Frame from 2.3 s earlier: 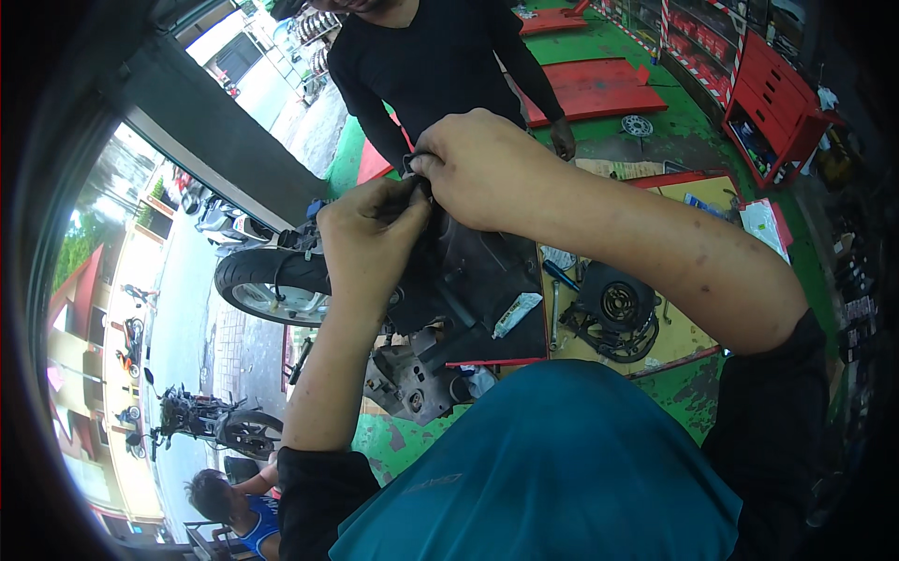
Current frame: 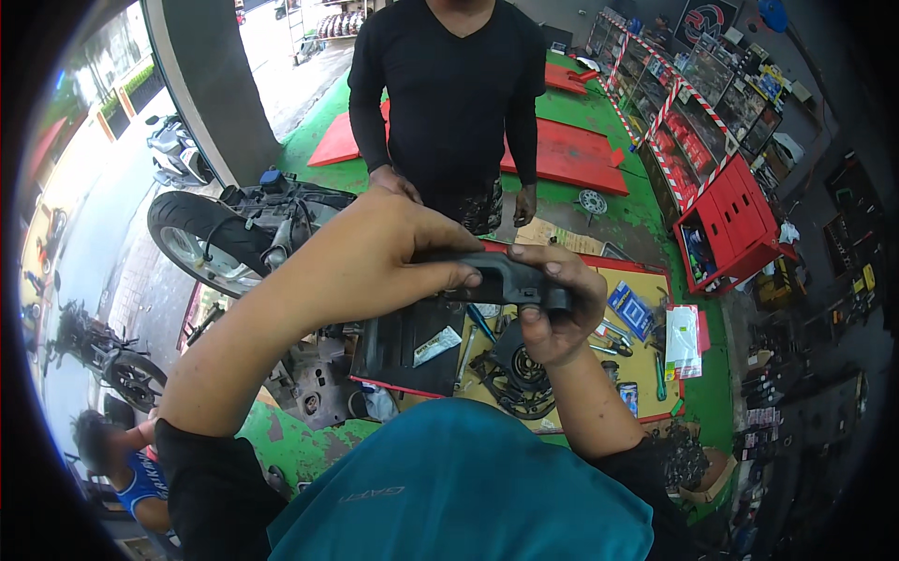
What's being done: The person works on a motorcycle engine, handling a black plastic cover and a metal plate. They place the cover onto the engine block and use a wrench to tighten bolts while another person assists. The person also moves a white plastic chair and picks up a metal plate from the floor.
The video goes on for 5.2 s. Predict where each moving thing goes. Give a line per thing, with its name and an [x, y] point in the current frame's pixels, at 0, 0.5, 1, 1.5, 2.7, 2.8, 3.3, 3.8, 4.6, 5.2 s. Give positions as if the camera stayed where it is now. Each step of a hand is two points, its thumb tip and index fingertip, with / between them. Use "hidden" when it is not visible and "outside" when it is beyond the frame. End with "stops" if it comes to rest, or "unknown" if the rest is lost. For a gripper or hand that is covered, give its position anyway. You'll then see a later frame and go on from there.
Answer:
black plastic cylinder shroud: [492, 280] [488, 272] [471, 251] [470, 258] [455, 266] [454, 265] [461, 269] [480, 165] [383, 223] [385, 236]
left hand: [457, 285]/[467, 249] [467, 257]/[462, 237] [428, 267]/[427, 231] [428, 268]/[429, 230] [425, 253]/[430, 219] [428, 240]/[434, 206] [502, 208]/[493, 181] [490, 94]/[455, 80] [333, 228]/[343, 189] [343, 227]/[357, 207]
right hand: [512, 308]/[550, 262] [489, 289]/[519, 250] [487, 295]/[525, 265] [482, 295]/[515, 261] [469, 251]/[470, 246] [469, 247]/[467, 245] [491, 250]/[484, 232] [516, 179]/[507, 171] [424, 231]/[418, 219] [426, 245]/[418, 234]

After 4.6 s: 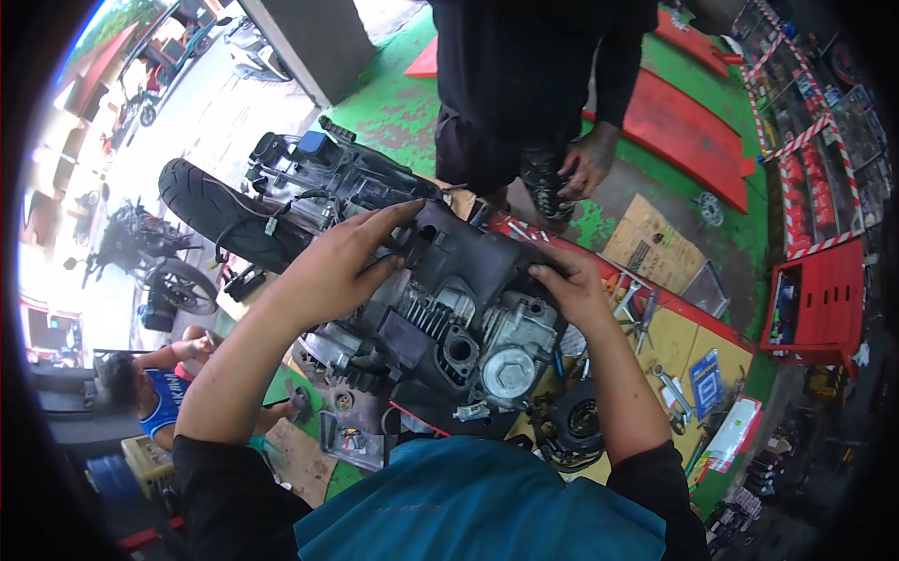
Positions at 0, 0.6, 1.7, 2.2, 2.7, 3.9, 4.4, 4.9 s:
black plastic cylinder shroud: [475, 257] [480, 267] [503, 261] [496, 255] [489, 265] [482, 286] [484, 290] [552, 272]
left hand: [392, 267]/[419, 202] [409, 267]/[437, 231] [448, 316]/[428, 219] [443, 299]/[430, 232] [423, 335]/[423, 251] [442, 340]/[452, 260] [438, 349]/[451, 270] [515, 303]/[513, 273]
right hand: [530, 269]/[526, 242] [528, 290]/[520, 265] [523, 277]/[514, 257] [520, 279]/[504, 263] [503, 294]/[496, 262] [509, 306]/[495, 273] [524, 296]/[489, 283] [553, 300]/[503, 277]

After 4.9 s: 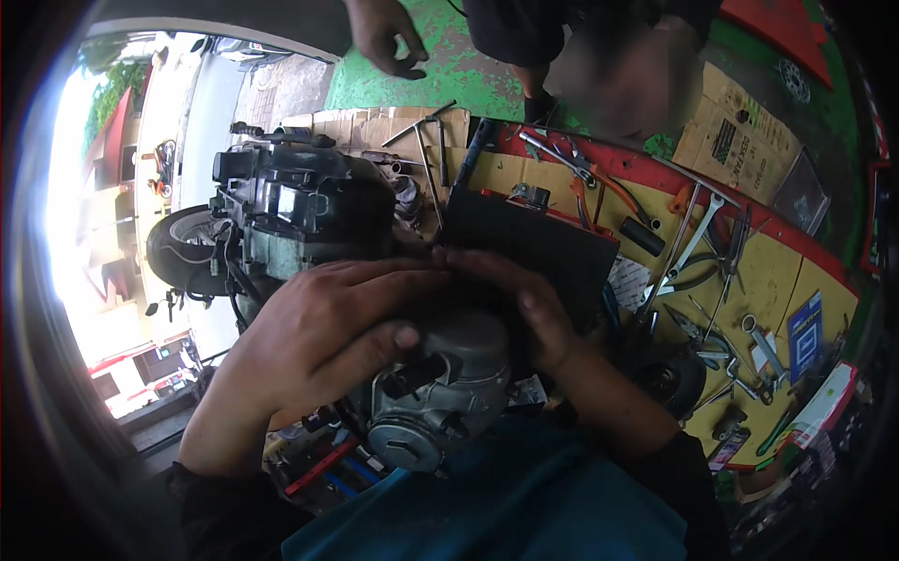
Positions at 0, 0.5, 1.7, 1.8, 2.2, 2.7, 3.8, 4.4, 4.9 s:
black plastic cylinder shroud: [457, 292] [464, 296] [370, 328] stops
left hand: [412, 343]/[435, 271] [380, 316]/[411, 276] [434, 412]/[396, 376] [439, 406]/[401, 370] [420, 402]/[402, 371] [430, 399]/[411, 367] [422, 398]/[404, 370] [423, 399]/[398, 362] [363, 403]/[337, 362]
right hand: [528, 296]/[451, 259] [557, 301]/[456, 248] [476, 459]/[518, 384] [443, 420]/[463, 327] [419, 294]/[434, 233] [414, 305]/[427, 244] [413, 343]/[428, 254] [558, 245]/[536, 233] [504, 308]/[500, 258]

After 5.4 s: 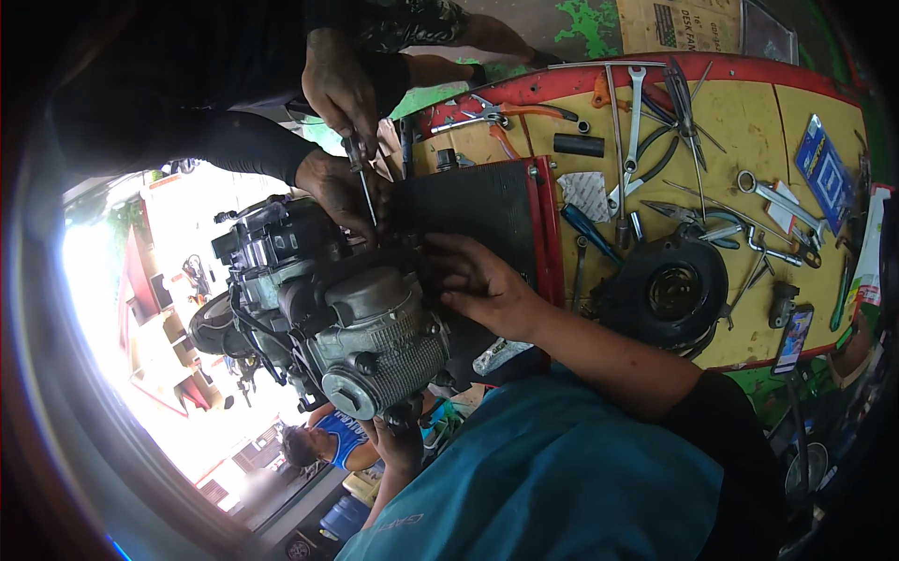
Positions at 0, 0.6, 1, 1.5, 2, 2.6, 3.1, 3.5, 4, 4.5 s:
left hand: [375, 409]/[359, 385] [380, 409]/[358, 384] [390, 405]/[366, 377] [405, 387]/[408, 359] [422, 370]/[431, 326] [396, 384]/[422, 300] [399, 385]/[417, 295] [393, 389]/[419, 289] [407, 376]/[434, 279] [405, 379]/[435, 279]
right hand: [444, 299]/[427, 235] [438, 290]/[426, 238] [437, 285]/[421, 235] [459, 226]/[437, 219] [473, 229]/[463, 208] [486, 186]/[461, 186] [491, 187]/[470, 200] [485, 202]/[470, 205] [446, 219]/[442, 171] unknown

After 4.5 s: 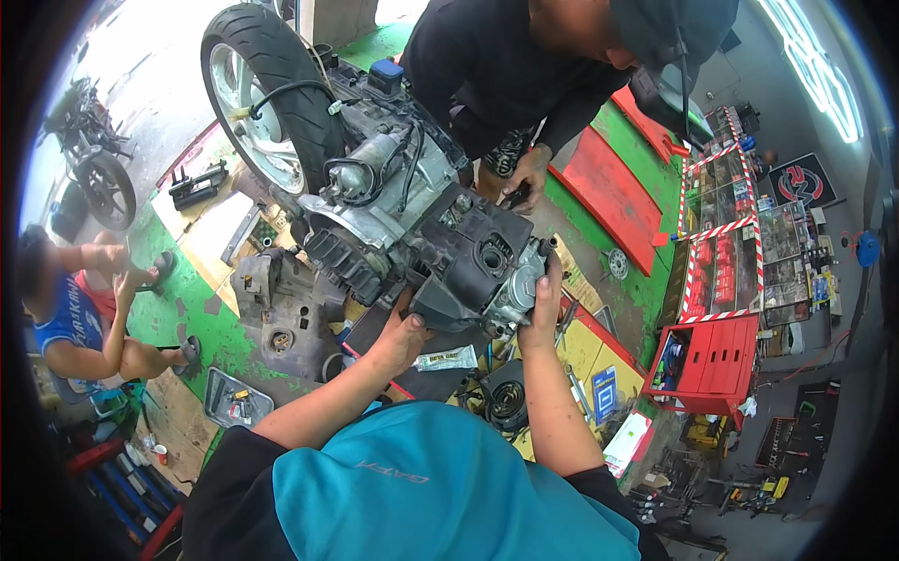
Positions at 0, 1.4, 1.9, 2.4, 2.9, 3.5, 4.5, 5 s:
left hand: [413, 321]/[422, 282] [404, 327]/[424, 285] [406, 326]/[425, 282] [406, 326]/[424, 282] [406, 327]/[422, 282] [403, 326]/[428, 289] [408, 327]/[417, 286] [410, 316]/[398, 294]

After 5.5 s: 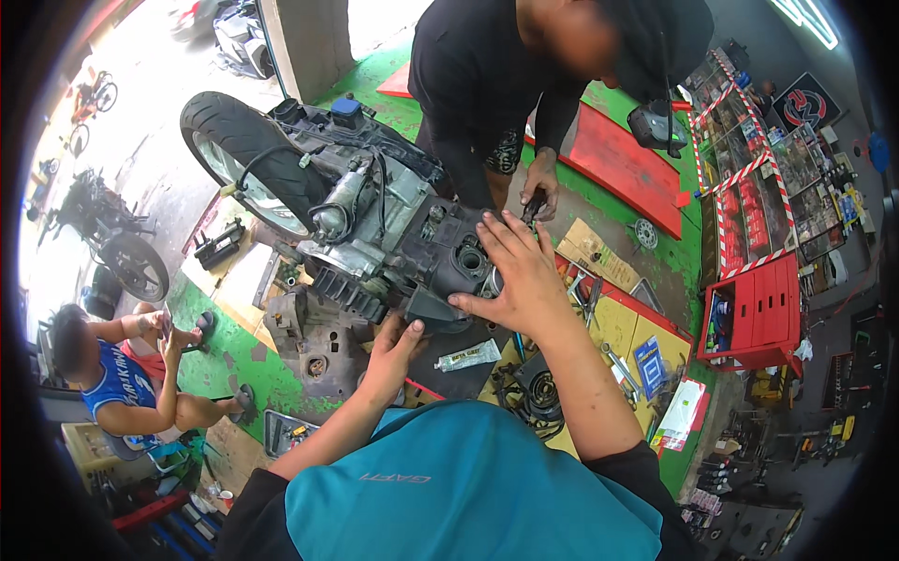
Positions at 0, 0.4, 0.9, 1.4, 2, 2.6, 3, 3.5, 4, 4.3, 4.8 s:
round black fan cover: [541, 386] [541, 386] [541, 386] [541, 386] [541, 386] [541, 386] [541, 386] [550, 378] [550, 375] [577, 385] [620, 379]
left hand: [416, 320]/[419, 309] [425, 322]/[426, 310] [408, 362]/[400, 335] [356, 373]/[351, 356] [308, 368]/[305, 357] [428, 304]/[454, 229] [437, 291]/[469, 232] [440, 292]/[472, 242] [437, 291]/[469, 240] [437, 296]/[473, 247] [433, 292]/[466, 244]
right hand: [459, 300]/[486, 226] [462, 297]/[485, 225] [471, 291]/[490, 223] [477, 283]/[491, 219] [464, 288]/[486, 220] [451, 285]/[473, 216] [471, 287]/[505, 222] [562, 373]/[586, 361] [516, 394]/[529, 385] [599, 391]/[602, 379] [680, 387]/[669, 364]

